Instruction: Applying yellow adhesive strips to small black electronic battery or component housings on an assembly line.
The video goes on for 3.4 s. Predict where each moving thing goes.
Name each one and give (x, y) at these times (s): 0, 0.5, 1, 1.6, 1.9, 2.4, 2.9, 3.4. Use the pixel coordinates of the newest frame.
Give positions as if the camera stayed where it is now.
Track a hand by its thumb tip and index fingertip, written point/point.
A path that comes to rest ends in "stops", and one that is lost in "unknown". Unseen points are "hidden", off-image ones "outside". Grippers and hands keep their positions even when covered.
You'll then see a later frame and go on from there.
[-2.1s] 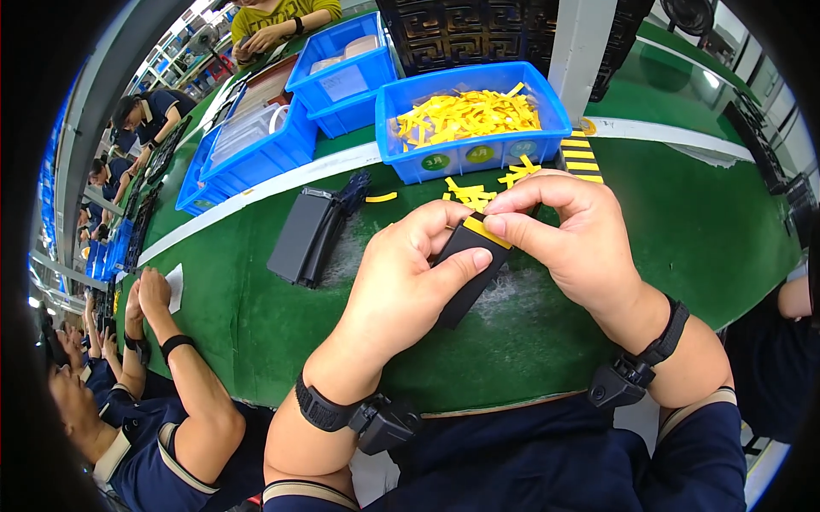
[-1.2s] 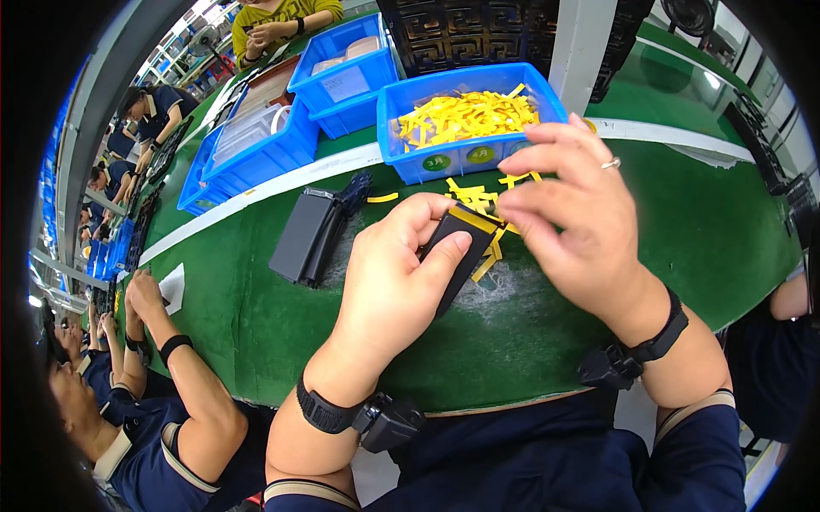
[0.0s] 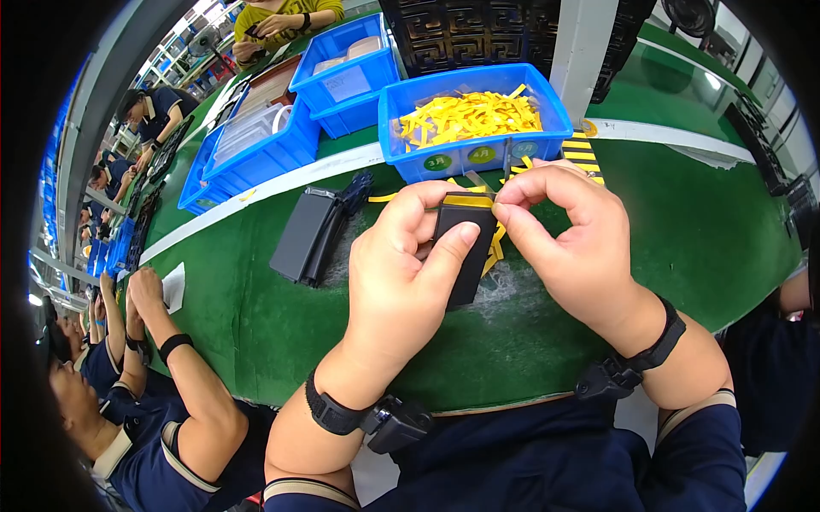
black rectangular battery: (461, 248) (387, 211) (301, 228) stops
yellow adhesive strip: (470, 201) (473, 207) (470, 231) hidden hidden hidden (411, 264) (418, 201)
stack of black plastic trays: (761, 146) (761, 146) (761, 146) (761, 146) (761, 146) (784, 135) (767, 125) (743, 224)
left hand: (471, 226)/(460, 195) (381, 193)/(378, 170) (452, 232)/(455, 209) (407, 258)/(418, 218) (397, 265)/(404, 235) (377, 265)/(372, 251) (400, 280)/(395, 263) (408, 225)/(398, 207)
right hand: (507, 212)/(514, 202) (508, 220)/(516, 219) (487, 239)/(489, 228) (613, 135)/(610, 126) (730, 149)/(729, 148) (764, 186)/(777, 175) (761, 197)/(766, 189) (768, 308)/(775, 295)

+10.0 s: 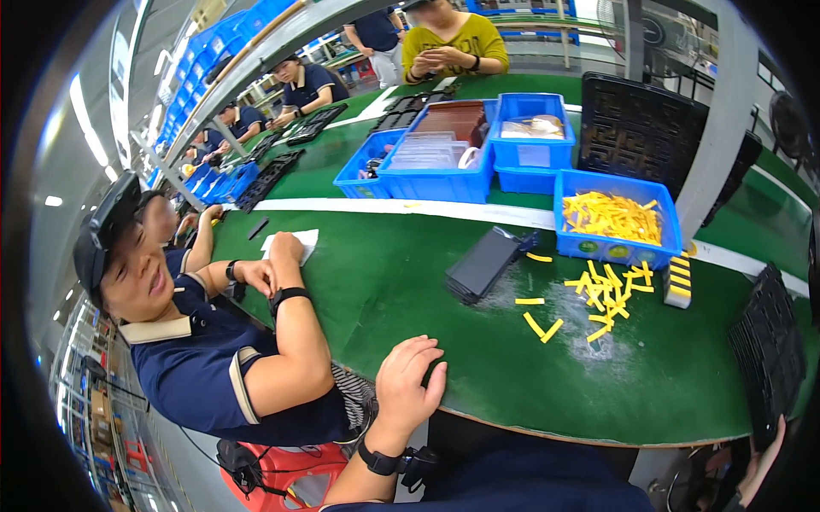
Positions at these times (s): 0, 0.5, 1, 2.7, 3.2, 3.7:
left hand: (442, 365)/(439, 357) (454, 365)/(456, 357) (456, 366)/(457, 357) (466, 361)/(464, 352) (462, 359)/(461, 351) (457, 361)/(457, 352)

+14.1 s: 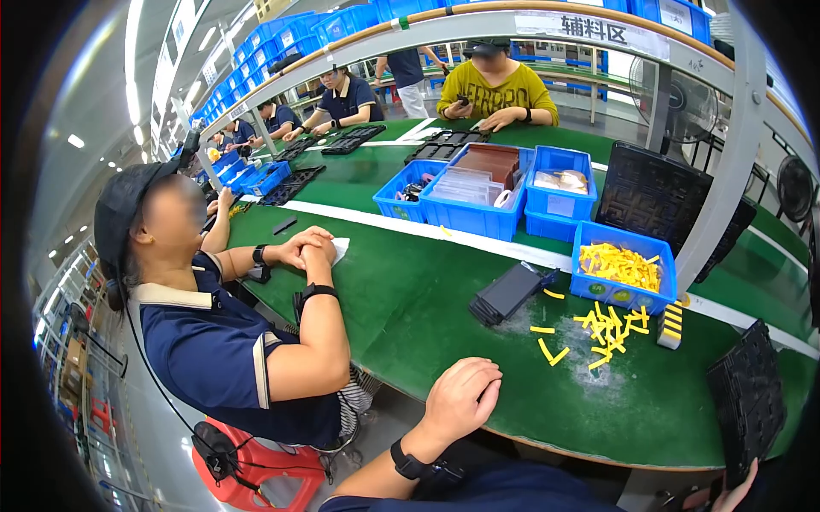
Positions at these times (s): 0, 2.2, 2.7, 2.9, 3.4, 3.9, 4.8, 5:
stack of black plastic trays: (748, 399) hidden hidden (749, 401) (742, 340) (564, 299) (449, 184) (449, 184)
left hand: (495, 382)/(497, 375) (499, 381)/(500, 371) (496, 382)/(497, 374) (492, 381)/(494, 373) (495, 387)/(497, 379) (482, 408)/(491, 394) (497, 392)/(500, 384) unknown

